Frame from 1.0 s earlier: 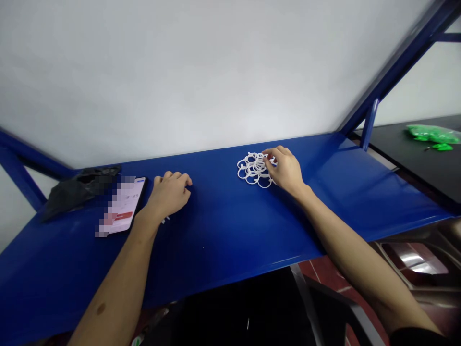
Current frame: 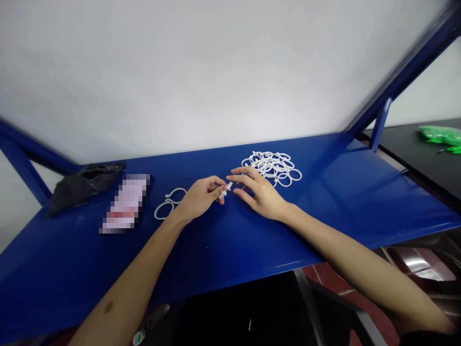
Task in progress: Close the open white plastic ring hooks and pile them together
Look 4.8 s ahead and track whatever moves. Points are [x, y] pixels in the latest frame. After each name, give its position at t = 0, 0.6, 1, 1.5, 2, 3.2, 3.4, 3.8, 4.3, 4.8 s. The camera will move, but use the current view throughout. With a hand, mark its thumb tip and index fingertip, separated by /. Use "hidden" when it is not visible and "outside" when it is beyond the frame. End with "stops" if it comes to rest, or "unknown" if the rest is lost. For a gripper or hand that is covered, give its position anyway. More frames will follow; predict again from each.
white plastic ring hook: [224, 189] [234, 188] [235, 192] [236, 185] [262, 153] hidden hidden hidden hidden hidden
white plastic ring hook: [177, 196] [177, 196] [177, 196] [177, 196] [181, 195] [231, 194] [235, 187] [233, 189] [250, 175] [286, 156]
left hand: [227, 184]/[225, 188] [231, 182]/[234, 189] [229, 189]/[234, 195] [226, 186]/[228, 186] [182, 188]/[184, 187] [230, 180]/[229, 181] [234, 182]/[232, 183] [230, 185]/[227, 196] [221, 187]/[222, 184] [180, 195]/[183, 193]
right hand: [237, 191]/[227, 182] [240, 185]/[239, 189] [240, 193]/[235, 197] [241, 182]/[237, 183] [261, 152]/[259, 146] [233, 191]/[233, 188] [237, 183]/[239, 181] [237, 187]/[235, 191] [250, 172]/[243, 175] [282, 151]/[280, 151]

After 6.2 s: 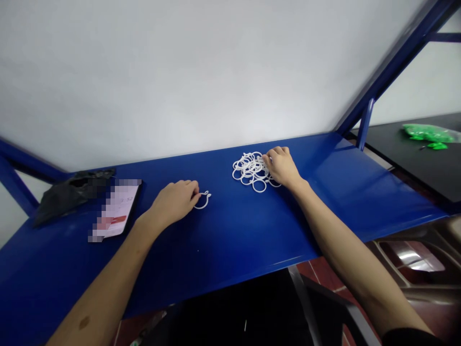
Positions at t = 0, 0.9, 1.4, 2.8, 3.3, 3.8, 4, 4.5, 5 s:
white plastic ring hook: [201, 200] [217, 187] [219, 194] hidden hidden hidden hidden hidden hidden
left hand: [197, 194]/[197, 197] [217, 184]/[213, 181] [221, 190]/[218, 191] [220, 197]/[221, 192] stops
right hand: [263, 156]/[264, 159] [226, 188]/[226, 182] [229, 194]/[226, 198] [268, 167]/[265, 165] [267, 168]/[261, 170] [262, 160]/[263, 157] [260, 160]/[265, 149] [255, 165]/[258, 153] [246, 170]/[251, 154]

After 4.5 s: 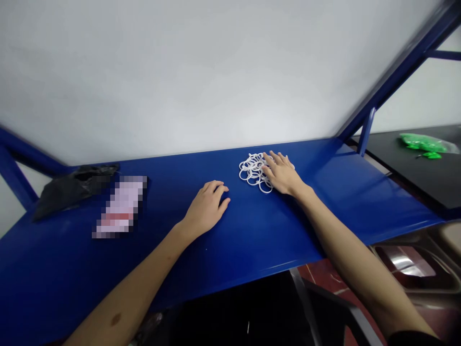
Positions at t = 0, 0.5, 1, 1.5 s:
right hand: [261, 166]/[263, 154] [253, 171]/[257, 156] stops

